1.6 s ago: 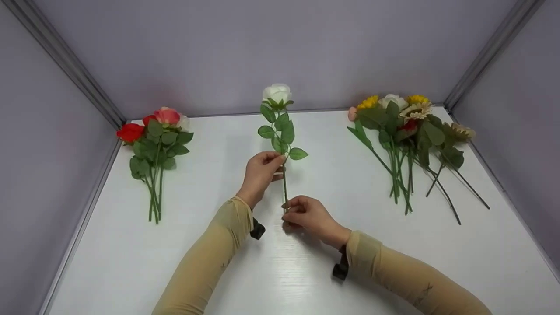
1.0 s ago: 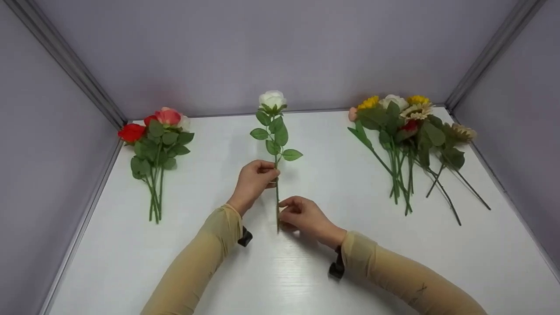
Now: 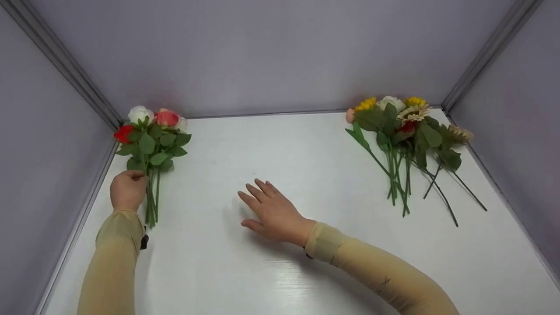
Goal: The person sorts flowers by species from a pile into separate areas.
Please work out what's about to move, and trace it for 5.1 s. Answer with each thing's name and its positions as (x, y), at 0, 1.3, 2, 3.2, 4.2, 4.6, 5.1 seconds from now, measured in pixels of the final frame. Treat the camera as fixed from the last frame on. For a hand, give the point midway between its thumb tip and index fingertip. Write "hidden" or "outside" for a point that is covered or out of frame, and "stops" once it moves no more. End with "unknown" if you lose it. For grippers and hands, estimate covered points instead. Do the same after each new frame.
dark red sunflower: (422, 158) (422, 158) (420, 161) (422, 159) (335, 147) (311, 149) (308, 150)
left hand: (147, 173) (243, 175) (348, 228) unknown
right hand: (243, 205) (308, 173) (425, 168) (436, 171) (334, 163) (311, 166) (307, 167)

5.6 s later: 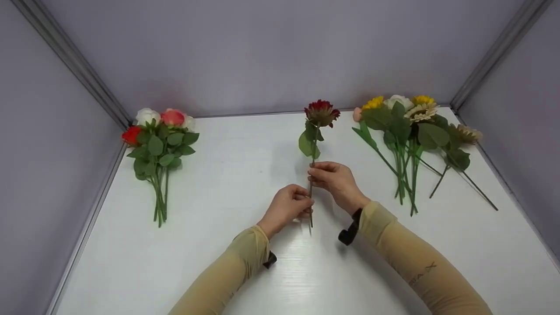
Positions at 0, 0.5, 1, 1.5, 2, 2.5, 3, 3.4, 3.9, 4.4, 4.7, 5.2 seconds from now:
dark red sunflower: (314, 149) (272, 143) (225, 147) stops
cream sunflower with long stem: (443, 147) (443, 147) (443, 147) (443, 147) (443, 147) (443, 147) (443, 147) (441, 147) (448, 143) (428, 134) (374, 141) (303, 147)
left hand: (312, 196) (271, 182) (229, 180) (227, 178) (235, 163) (300, 181) (355, 230) (364, 238) (361, 237) (352, 221) (333, 191) (308, 170)
right hand: (310, 168) (296, 168) (277, 176) unknown

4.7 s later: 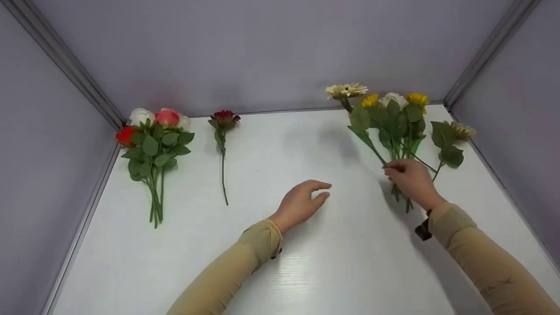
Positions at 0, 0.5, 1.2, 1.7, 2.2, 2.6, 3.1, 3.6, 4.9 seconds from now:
cream sunflower with long stem: (370, 138) (299, 145) (285, 144) (286, 149) (256, 141) (245, 147) stops
left hand: (330, 189) (305, 169) (292, 167) (290, 172) (254, 163) (236, 167) (237, 169) (238, 164) (366, 234)
right hand: (384, 168) (311, 189) (290, 207) (287, 206) (290, 189) (286, 183) unknown

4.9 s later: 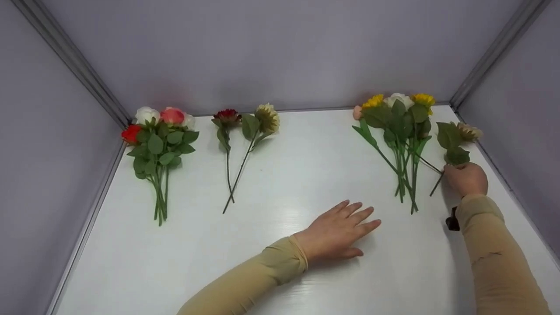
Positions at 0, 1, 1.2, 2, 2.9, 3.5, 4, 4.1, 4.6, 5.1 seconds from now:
cream sunflower with short stem: (455, 152) (458, 156) (462, 151) (385, 137) (296, 156) (294, 153) (244, 133) (240, 134) (242, 151) (241, 150)

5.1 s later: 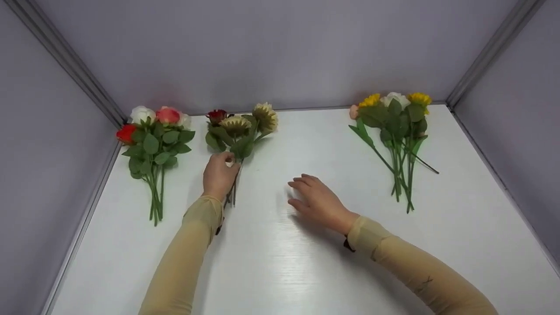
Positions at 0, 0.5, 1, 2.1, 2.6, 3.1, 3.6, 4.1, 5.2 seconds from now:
yellow sunflower: (415, 136) (415, 136) (415, 136) (415, 136) (415, 135) (422, 125) (371, 127) (286, 150) (277, 151)
left hand: (240, 159) (273, 158) (317, 182) (358, 224) (353, 220) (348, 214) (324, 182) (288, 159) (283, 166)
right hand: (291, 191) (329, 169) (389, 150) (406, 172) (408, 169) (411, 163) (369, 174) (299, 207) (282, 220)

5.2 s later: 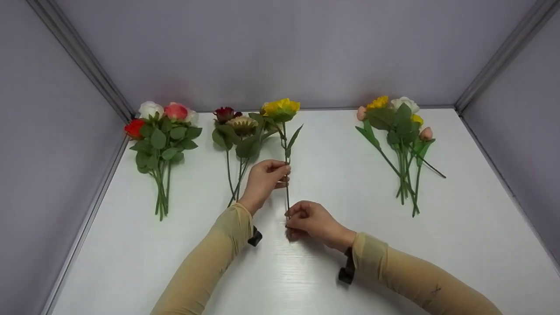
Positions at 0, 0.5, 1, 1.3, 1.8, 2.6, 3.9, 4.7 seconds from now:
yellow sunflower: (285, 151) (289, 151) (275, 140) (259, 137) (259, 142) stops
left hand: (290, 165) (291, 170) (278, 159) (264, 153) (263, 157) (258, 152) (358, 228) (355, 225)
right hand: (287, 219) (287, 218) (290, 205) (300, 196) (302, 198) (311, 194) (403, 162) (405, 165)

